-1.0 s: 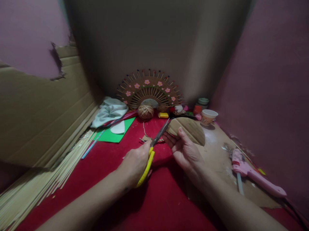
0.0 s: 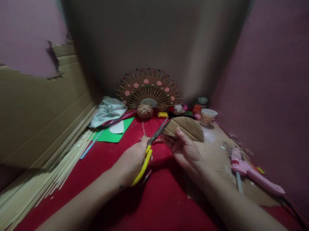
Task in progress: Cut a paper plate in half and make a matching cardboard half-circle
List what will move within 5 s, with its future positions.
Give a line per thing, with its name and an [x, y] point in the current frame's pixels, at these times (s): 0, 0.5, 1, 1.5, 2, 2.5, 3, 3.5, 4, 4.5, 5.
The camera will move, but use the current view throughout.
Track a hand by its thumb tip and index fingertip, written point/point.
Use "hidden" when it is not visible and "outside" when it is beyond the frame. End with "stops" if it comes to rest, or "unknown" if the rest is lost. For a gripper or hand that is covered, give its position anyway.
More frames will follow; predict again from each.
yellow-handled scissors: [149, 146] [149, 147] [148, 147] [147, 144] [149, 146] [147, 147] [144, 140] [146, 142] [147, 145] [151, 148] [151, 148]
cardboard half-circle with a red-and-white printed side: [184, 128] [183, 129] [183, 129] [182, 128] [182, 129] [181, 129] [179, 131] [175, 135] [173, 142] stops
left hand: [150, 153]/[153, 140] [148, 156]/[149, 143] [143, 154]/[146, 149] [147, 151]/[151, 141] [145, 153]/[148, 142] [141, 153]/[144, 148] [144, 149]/[146, 139] [148, 151]/[151, 141] [147, 152]/[151, 142] [152, 158]/[154, 141] [150, 161]/[153, 147]
right hand: [177, 129]/[172, 127] [175, 131]/[171, 127] [176, 131]/[174, 129] [176, 130]/[174, 127] [174, 132]/[170, 129] [173, 132]/[170, 131] [172, 134]/[169, 131] [168, 142]/[171, 138] [173, 133]/[173, 130] [174, 133]/[175, 129] [172, 134]/[172, 131]

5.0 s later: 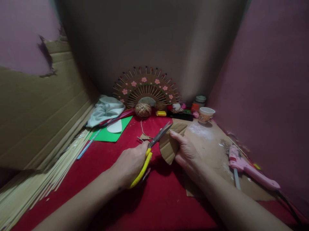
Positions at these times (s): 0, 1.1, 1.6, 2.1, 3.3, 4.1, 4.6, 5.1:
yellow-handled scissors: [149, 147] [144, 142] [147, 146] hidden [147, 147] stops
left hand: [149, 160]/[151, 146] [142, 151]/[146, 144] [145, 151]/[150, 140] unknown
right hand: [171, 132]/[171, 129] [170, 133]/[170, 128] [168, 135]/[167, 131] [167, 138]/[166, 133] [166, 137]/[166, 133] [165, 139]/[165, 133] stops

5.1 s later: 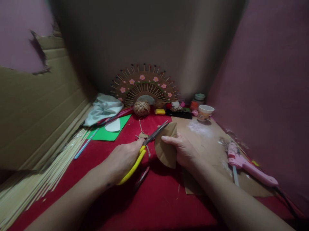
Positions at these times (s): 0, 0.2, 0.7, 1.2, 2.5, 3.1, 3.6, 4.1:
yellow-handled scissors: [144, 145] [144, 145] [142, 145] hidden [140, 142] [140, 145] [138, 147] [137, 146]
cardboard half-circle with a red-and-white printed side: [166, 145] [166, 145] [166, 145] [166, 145] [166, 147] [165, 150] stops
right hand: [163, 138]/[162, 132] [163, 139]/[162, 133] [163, 140]/[162, 134] [162, 140]/[161, 134] [161, 144]/[158, 137] [160, 149]/[156, 142] [160, 151]/[156, 145] [160, 151]/[155, 144]

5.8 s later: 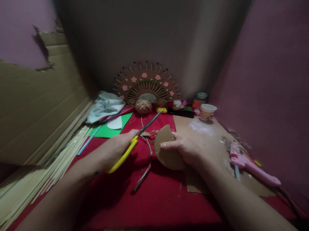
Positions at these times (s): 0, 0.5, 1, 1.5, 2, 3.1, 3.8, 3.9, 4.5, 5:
yellow-handled scissors: [137, 137] [141, 144] [140, 145] [141, 132] [140, 132] [136, 132] [147, 138] [149, 140] [152, 142] [151, 142]
cardboard half-circle with a red-and-white printed side: [168, 149] [168, 151] [167, 151] [169, 145] [168, 145] [156, 145] [186, 120] [187, 120] [185, 123] [183, 125]
left hand: [136, 148]/[138, 144] [141, 149]/[150, 140] [138, 152]/[141, 152] [147, 142]/[147, 137] [153, 141]/[153, 136] [153, 142]/[151, 133] unknown
right hand: [163, 146]/[156, 135] [162, 150]/[156, 143] [161, 151]/[157, 144] [165, 138]/[163, 135] [166, 137]/[164, 134] [167, 140]/[161, 125] [185, 118]/[185, 119] [186, 118]/[186, 118] [182, 120]/[181, 120] [179, 122]/[179, 124]

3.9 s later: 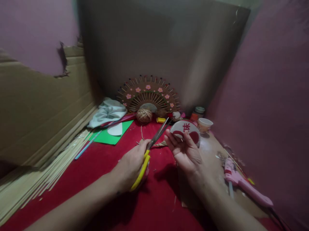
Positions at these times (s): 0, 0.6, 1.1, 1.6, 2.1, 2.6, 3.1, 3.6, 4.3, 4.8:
cardboard half-circle with a red-and-white printed side: [185, 133] [183, 135] [181, 137] [180, 138] [180, 137] [180, 137] [179, 137] stops
left hand: [147, 159]/[152, 144] [149, 159]/[153, 145] [148, 161]/[151, 146] [148, 166]/[147, 147] [146, 156]/[146, 149] [147, 157]/[148, 147] [144, 159]/[147, 146] [145, 159]/[145, 154] [147, 159]/[149, 146] [143, 157]/[146, 149]
right hand: [185, 131]/[184, 131] [181, 132]/[180, 133] [178, 134]/[178, 137] [177, 136]/[177, 139] [177, 135]/[177, 139] [177, 136]/[178, 139] [176, 138]/[177, 140] [176, 137]/[176, 140] [174, 138]/[174, 138] [172, 139]/[173, 138]

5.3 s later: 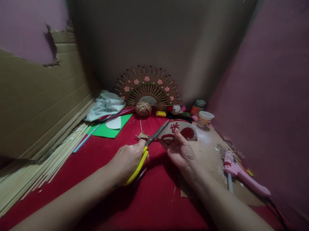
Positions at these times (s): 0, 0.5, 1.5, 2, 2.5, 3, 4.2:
left hand: [146, 154]/[145, 148] [147, 157]/[146, 151] [145, 159]/[145, 147] [143, 148]/[146, 140] [146, 153]/[148, 137] [143, 156]/[146, 147] [147, 159]/[148, 147]

